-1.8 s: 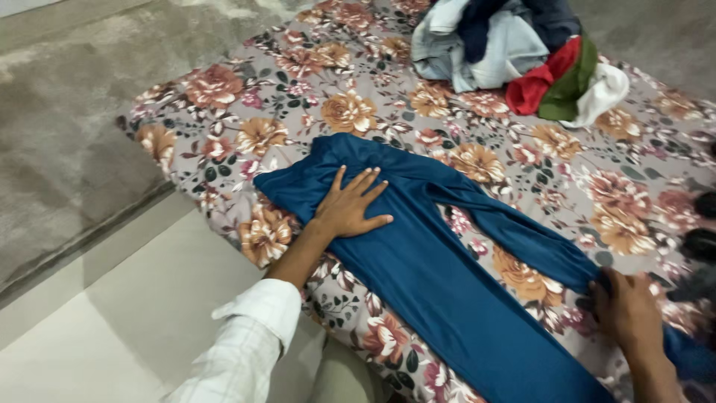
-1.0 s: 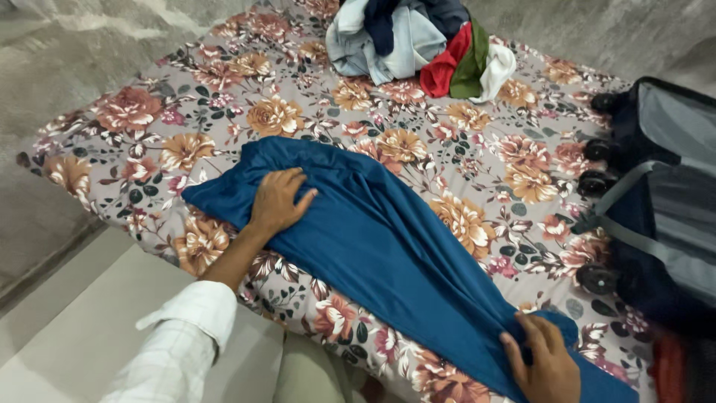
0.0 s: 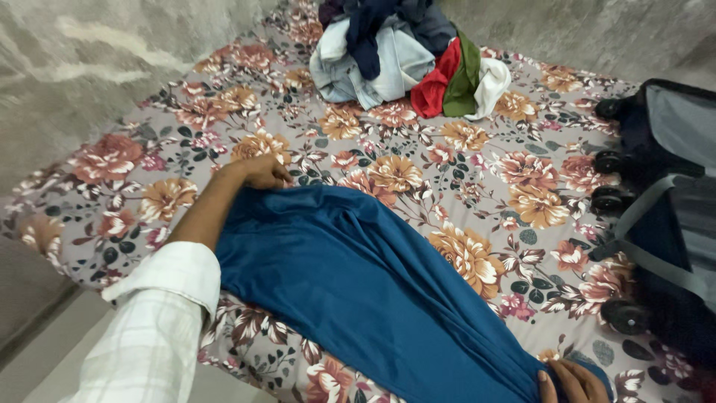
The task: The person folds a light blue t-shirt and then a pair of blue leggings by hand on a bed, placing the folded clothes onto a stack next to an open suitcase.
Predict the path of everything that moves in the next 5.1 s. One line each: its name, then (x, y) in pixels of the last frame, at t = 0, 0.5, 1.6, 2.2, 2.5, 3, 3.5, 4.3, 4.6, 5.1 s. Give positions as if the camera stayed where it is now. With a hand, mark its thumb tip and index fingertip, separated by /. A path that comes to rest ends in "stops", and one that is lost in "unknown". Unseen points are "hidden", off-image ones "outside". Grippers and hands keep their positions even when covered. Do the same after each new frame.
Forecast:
blue leggings: (378, 293) (386, 298) (389, 326) (397, 322) (413, 322) (376, 318) (364, 318) (362, 315) (361, 327) (369, 338)
left hand: (280, 187)/(291, 182) (248, 205)/(249, 199) (224, 241)/(223, 225) (290, 231)/(272, 209) (265, 188)/(255, 190) (162, 224)/(164, 234) (169, 230)/(168, 231) (171, 243)/(162, 236) (167, 239)/(162, 231) (158, 246)/(138, 240)
right hand: (543, 371)/(553, 361) (536, 370)/(546, 360) (545, 375)/(557, 366) (557, 373)/(566, 370) (566, 376)/(575, 371) (549, 389)/(558, 385) outside outside outside outside

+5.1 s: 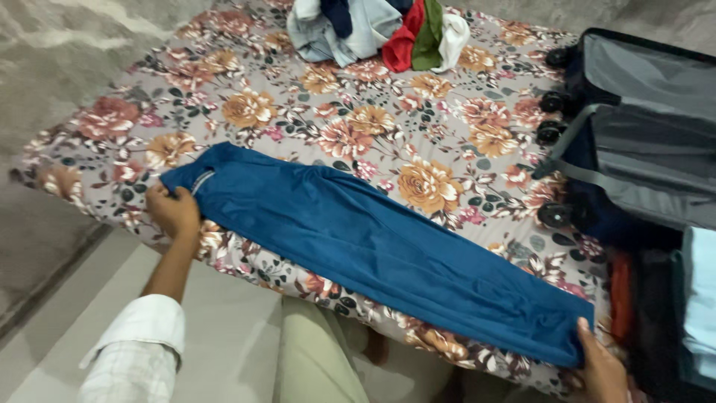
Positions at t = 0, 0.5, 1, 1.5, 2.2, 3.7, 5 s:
blue leggings: (360, 243) (370, 246) (369, 243) (369, 246) (367, 246) (357, 226) (361, 231)
left hand: (177, 187)/(160, 183) (335, 177)/(319, 162) (326, 155)/(325, 152) (340, 159)/(345, 157) (329, 162)/(330, 157) (336, 168)/(338, 162) (334, 164)/(336, 161)
right hand: (585, 323)/(574, 329) (573, 329)/(572, 320) (570, 326)/(562, 330) (571, 339)/(566, 338) (576, 338)/(573, 328) (564, 311)/(567, 303) (590, 308)/(593, 307)

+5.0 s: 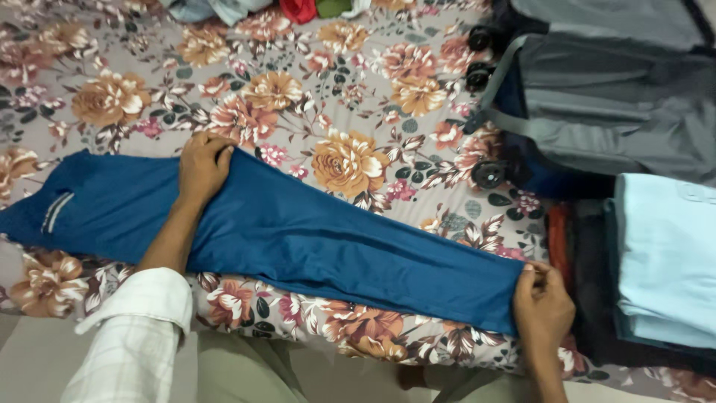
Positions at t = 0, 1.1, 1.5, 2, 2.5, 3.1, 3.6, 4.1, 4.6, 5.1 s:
blue leggings: (274, 229) (261, 244) (266, 240) (271, 241) (279, 233) (276, 232) (272, 229) (273, 230) (252, 233) (262, 230)
left hand: (230, 149)/(231, 144) (232, 283)/(231, 273) (230, 275)/(230, 270) (282, 298)/(279, 281) (359, 320)/(357, 298) (363, 320)/(358, 300) (358, 316)/(355, 298) (355, 313)/(348, 300) (348, 314)/(337, 306) (346, 322)/(342, 305)
right hand: (529, 268)/(532, 265) (504, 343)/(510, 329) (524, 339)/(526, 331) (515, 320)/(520, 319) (387, 227)/(390, 218) (379, 209)/(384, 204) (327, 186)/(333, 183) (262, 170)/(268, 159) (218, 187)/(215, 159) (340, 212)/(336, 188)

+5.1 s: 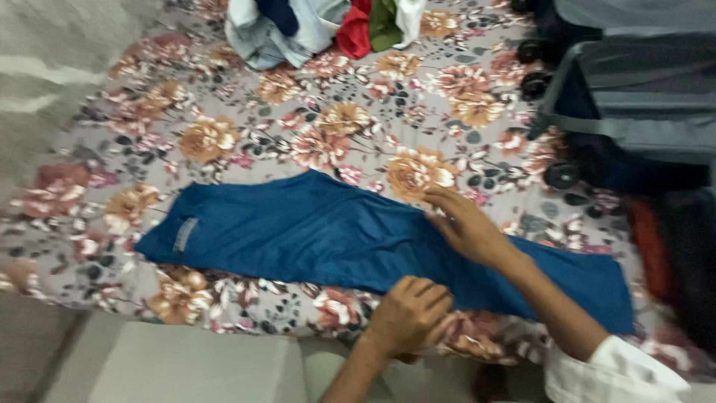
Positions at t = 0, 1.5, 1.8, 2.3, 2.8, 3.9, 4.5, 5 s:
blue leggings: (364, 241) (404, 247) (398, 245) (389, 245) (381, 241) (384, 243) (368, 241) (369, 239)
left hand: (452, 321)/(445, 305) (451, 328)/(451, 299) (348, 208)/(350, 194) (315, 183)/(313, 182) (317, 171)/(312, 168) (352, 247)/(329, 205) (353, 256)/(324, 209) (351, 251)/(320, 203)
right hand: (431, 219)/(425, 199) (583, 266)/(587, 245) (577, 266)/(580, 246) (579, 262)/(582, 242) (578, 265)/(584, 245) (579, 270)/(588, 249) (548, 266)/(560, 242) (365, 256)/(379, 226)

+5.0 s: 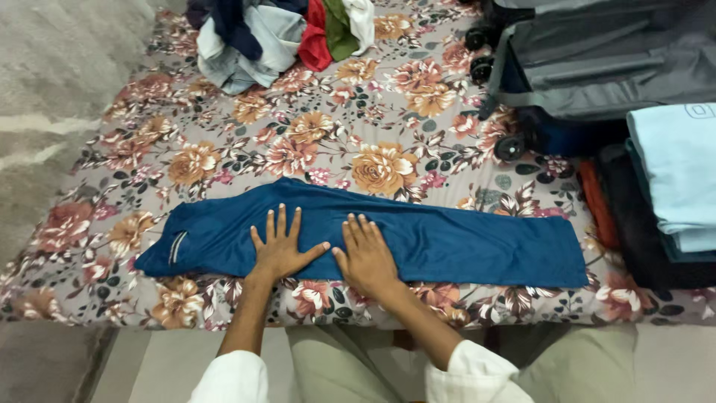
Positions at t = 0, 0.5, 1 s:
left hand: (327, 248)/(295, 207) (331, 253)/(299, 213) (322, 231)/(302, 204)
right hand: (335, 250)/(347, 222) (475, 245)/(490, 216) (516, 238)/(529, 213)

